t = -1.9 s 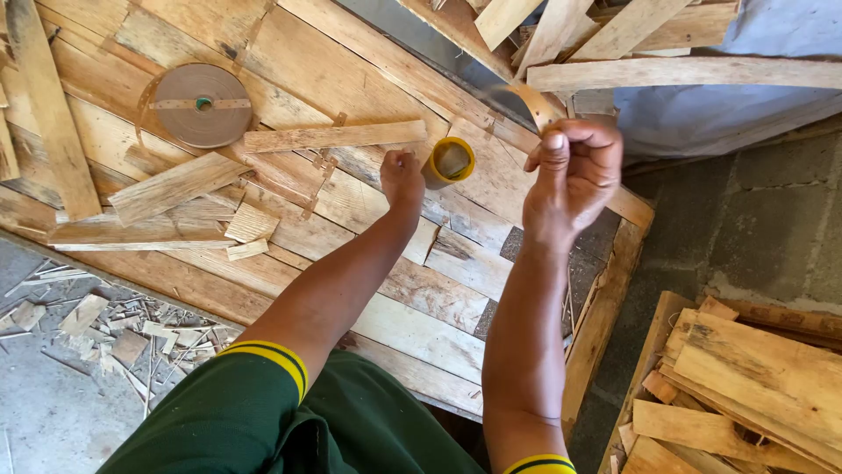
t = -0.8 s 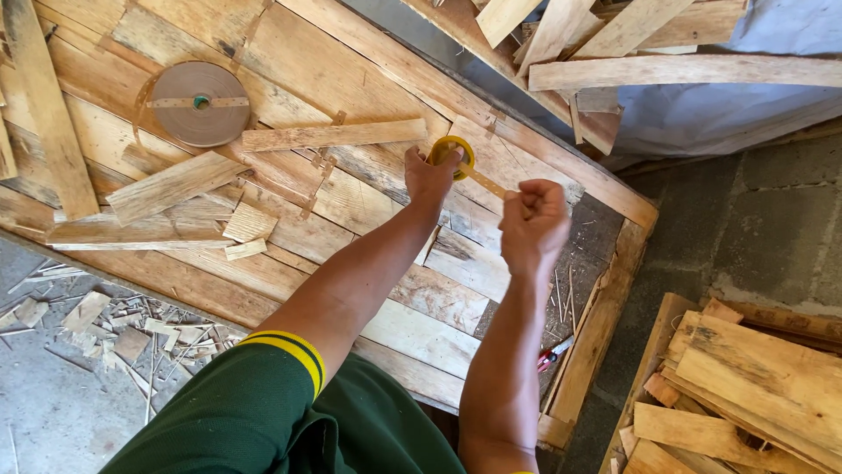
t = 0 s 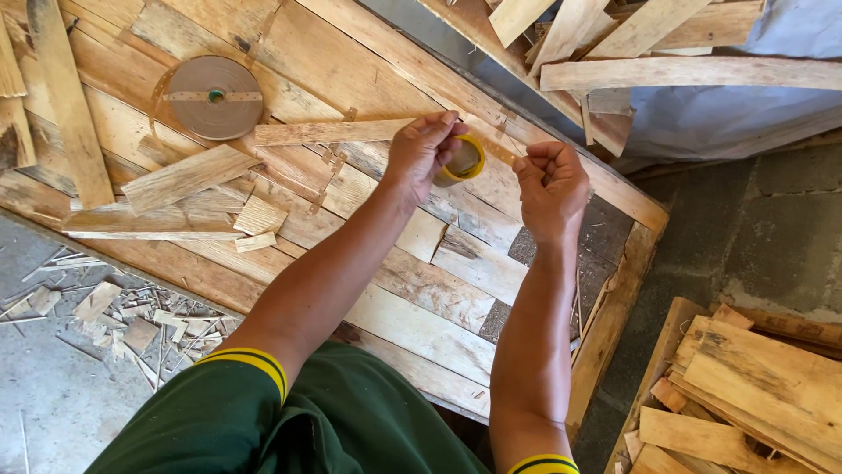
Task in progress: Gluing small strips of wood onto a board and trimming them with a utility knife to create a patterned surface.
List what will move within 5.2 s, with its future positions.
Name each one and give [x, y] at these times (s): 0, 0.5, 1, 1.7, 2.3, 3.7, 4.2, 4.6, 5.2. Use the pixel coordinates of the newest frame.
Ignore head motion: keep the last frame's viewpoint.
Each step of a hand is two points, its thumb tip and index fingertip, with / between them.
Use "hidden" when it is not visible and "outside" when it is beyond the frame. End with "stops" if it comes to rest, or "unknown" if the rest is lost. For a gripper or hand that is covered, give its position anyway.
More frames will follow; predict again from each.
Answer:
strip of brown paper tape: [489, 145] [494, 159] [481, 159] [444, 144] [497, 130] [303, 243] [263, 290] [264, 313] [317, 310]
left hand: [449, 116]/[454, 117] [464, 131]/[476, 131] [451, 143]/[443, 154] [424, 132]/[418, 144] [464, 122]/[462, 125] [308, 225]/[296, 199] [254, 325]/[255, 292] [255, 345]/[249, 318] [310, 320]/[310, 320]
right hand: [519, 157]/[530, 148] [519, 173]/[531, 162] [507, 172]/[527, 153] [460, 198]/[476, 150] [482, 181]/[563, 162] [413, 206]/[421, 175] [294, 274]/[282, 244] [281, 305]/[274, 284] [322, 299]/[321, 284]

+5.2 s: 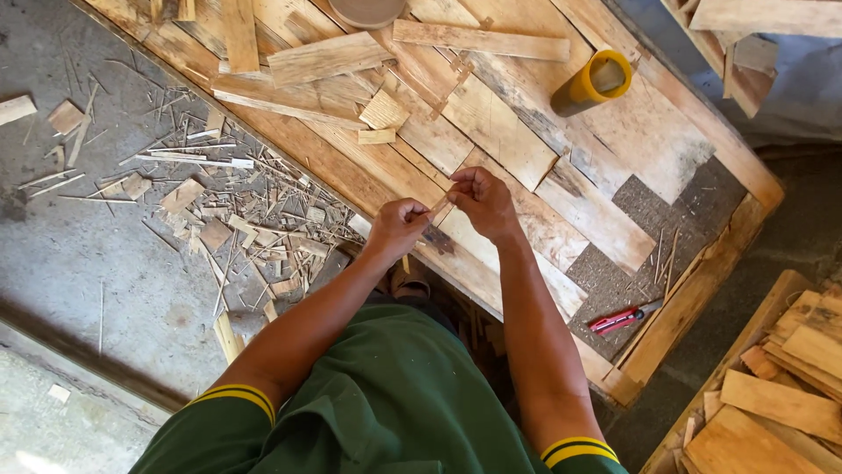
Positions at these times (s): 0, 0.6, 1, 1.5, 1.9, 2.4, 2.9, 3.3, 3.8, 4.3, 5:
strip of brown paper tape: [441, 207] [459, 215] [462, 207] [464, 205] [463, 192] [464, 188] [463, 187] [462, 187] [466, 189] stops
left hand: [432, 216]/[429, 218] [449, 239]/[445, 248] [450, 224]/[426, 199] [466, 211]/[462, 205] [457, 205]/[453, 214] [457, 202]/[449, 208] [456, 202]/[447, 206] [455, 199]/[443, 206] [457, 201]/[448, 209] [454, 190]/[453, 207] [457, 205]/[453, 217]
right hand: [451, 194]/[453, 180] [475, 205]/[483, 196] [472, 199]/[479, 184] [473, 192]/[480, 179] [475, 181]/[483, 170] [473, 180]/[482, 169] [472, 179]/[481, 168] [471, 180]/[481, 168] [478, 179]/[496, 174] [464, 191]/[494, 167] [461, 198]/[493, 168]

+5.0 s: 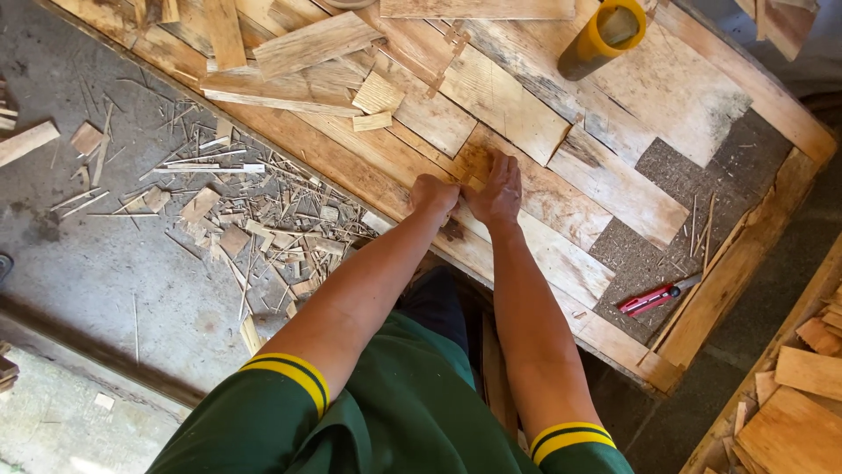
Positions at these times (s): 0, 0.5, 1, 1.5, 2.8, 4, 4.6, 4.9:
strip of brown paper tape: [464, 183] [459, 179] [459, 181] [458, 170] [454, 187] [453, 187] [416, 219] [387, 243]
red utility knife: [659, 295] [659, 295] [659, 295] [660, 287] [503, 213] [490, 206] [539, 213] [545, 224]
left hand: [458, 194]/[455, 207] [449, 200]/[443, 206] [450, 192]/[446, 205] [448, 186]/[450, 196] [446, 190]/[445, 189] [456, 198]/[447, 192] [373, 175]/[373, 174] [356, 212]/[376, 224]
right hand: [461, 187]/[492, 152] [467, 170]/[492, 156] [537, 213]/[550, 198] [615, 281]/[666, 291] [513, 231]/[515, 206] [502, 223]/[502, 200] [534, 232]/[547, 210] [485, 227]/[479, 214]

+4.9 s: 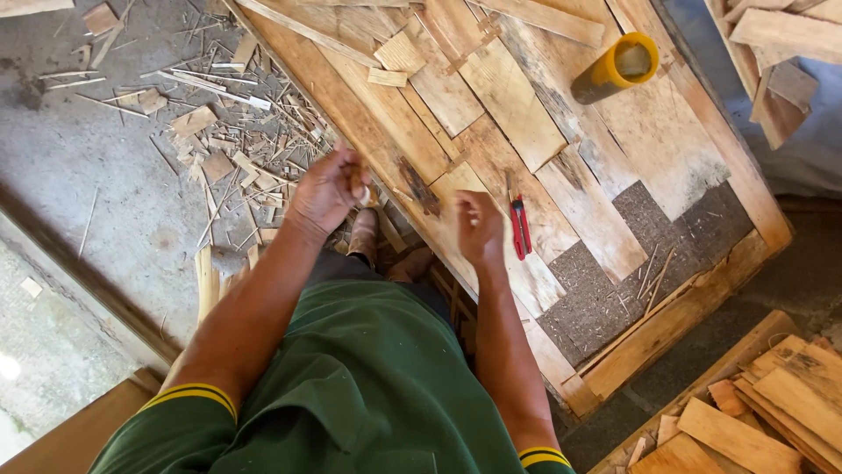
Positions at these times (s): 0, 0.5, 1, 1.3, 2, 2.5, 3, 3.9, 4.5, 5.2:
strip of brown paper tape: [360, 184] [374, 185] [387, 197] [302, 166] [315, 233] [370, 228] [407, 204] [435, 202] stops
left hand: [338, 141]/[355, 163] [355, 159]/[374, 177] [365, 194]/[366, 186] [286, 177]/[279, 174] [297, 208]/[295, 204] [374, 201]/[379, 199] [408, 186]/[412, 183] [429, 200]/[433, 185] [419, 203]/[413, 205] [419, 209]/[406, 207]
right hand: [460, 206]/[458, 192] [379, 189]/[388, 158] [409, 189]/[411, 188] [393, 238]/[396, 228] [411, 230]/[429, 197] [414, 215]/[420, 204] [412, 221]/[415, 225] [440, 197]/[441, 198] [440, 190]/[441, 196] [438, 190]/[449, 194]

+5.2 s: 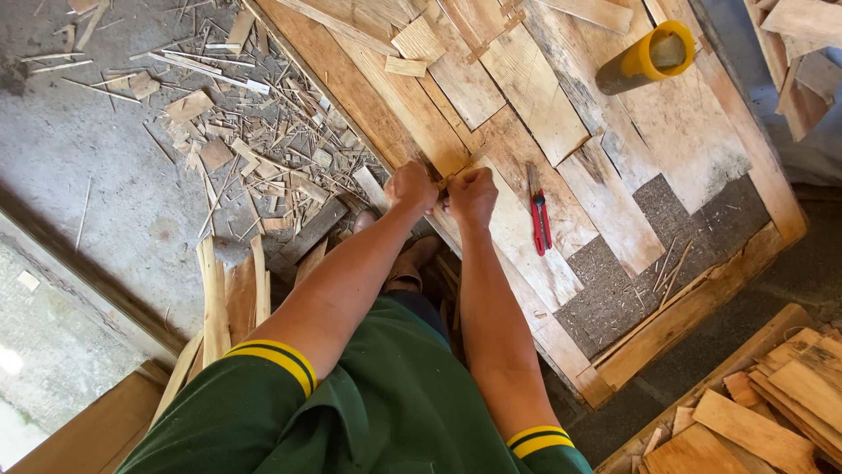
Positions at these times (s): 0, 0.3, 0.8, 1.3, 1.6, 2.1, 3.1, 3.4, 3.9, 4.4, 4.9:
strip of brown paper tape: [442, 187] [445, 183] [447, 182] [443, 186] [442, 191] [443, 187] [444, 185] [436, 196] [428, 209] [423, 218] [399, 188]
red utility knife: [538, 213] [538, 213] [538, 213] [538, 213] [538, 213] [538, 213] [502, 211] [480, 208] [471, 210] [465, 210] [513, 231]
left hand: [430, 195]/[417, 193] [428, 197]/[413, 190] [433, 200]/[419, 197] [436, 178]/[427, 195] [431, 197]/[426, 202] [435, 186]/[428, 191] [435, 189]/[436, 189] [436, 187]/[435, 188] [434, 187]/[433, 189] [434, 189]/[433, 190] [402, 166]/[402, 171]
right hand: [452, 176]/[463, 180] [455, 171]/[468, 179] [459, 169]/[474, 183] [444, 184]/[474, 181] [450, 183]/[472, 182] [451, 194]/[471, 183] [498, 227]/[509, 216] [476, 224]/[485, 211] [468, 223]/[478, 214] [461, 221]/[470, 216] [507, 248]/[525, 233]

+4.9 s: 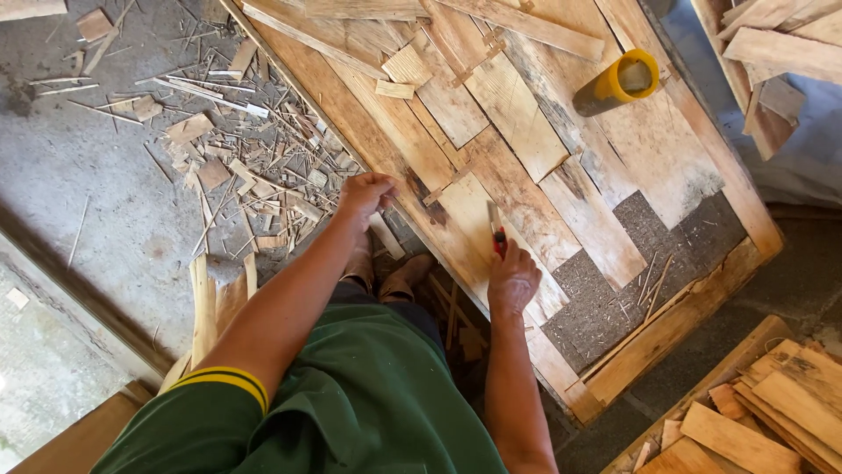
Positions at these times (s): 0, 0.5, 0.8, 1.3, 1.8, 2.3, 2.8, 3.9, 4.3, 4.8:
strip of brown paper tape: [389, 200] [349, 206] [341, 208] [324, 202] [319, 203] [341, 195] [409, 191] [450, 160] stops
left hand: [392, 180]/[393, 184] [354, 177]/[354, 178] [339, 174]/[340, 175] [325, 173]/[327, 174] [323, 169]/[324, 171] [337, 172]/[340, 173] [411, 170]/[410, 171] [447, 162]/[442, 168] [440, 155]/[435, 165] [440, 155]/[423, 157]
right hand: [494, 257]/[512, 243] [421, 190]/[438, 209] [415, 196]/[442, 205] [449, 171]/[466, 194] [463, 167]/[491, 174] [456, 163]/[492, 180] [478, 161]/[481, 182] [459, 151]/[465, 153] [452, 143]/[458, 146] [451, 145]/[458, 146]

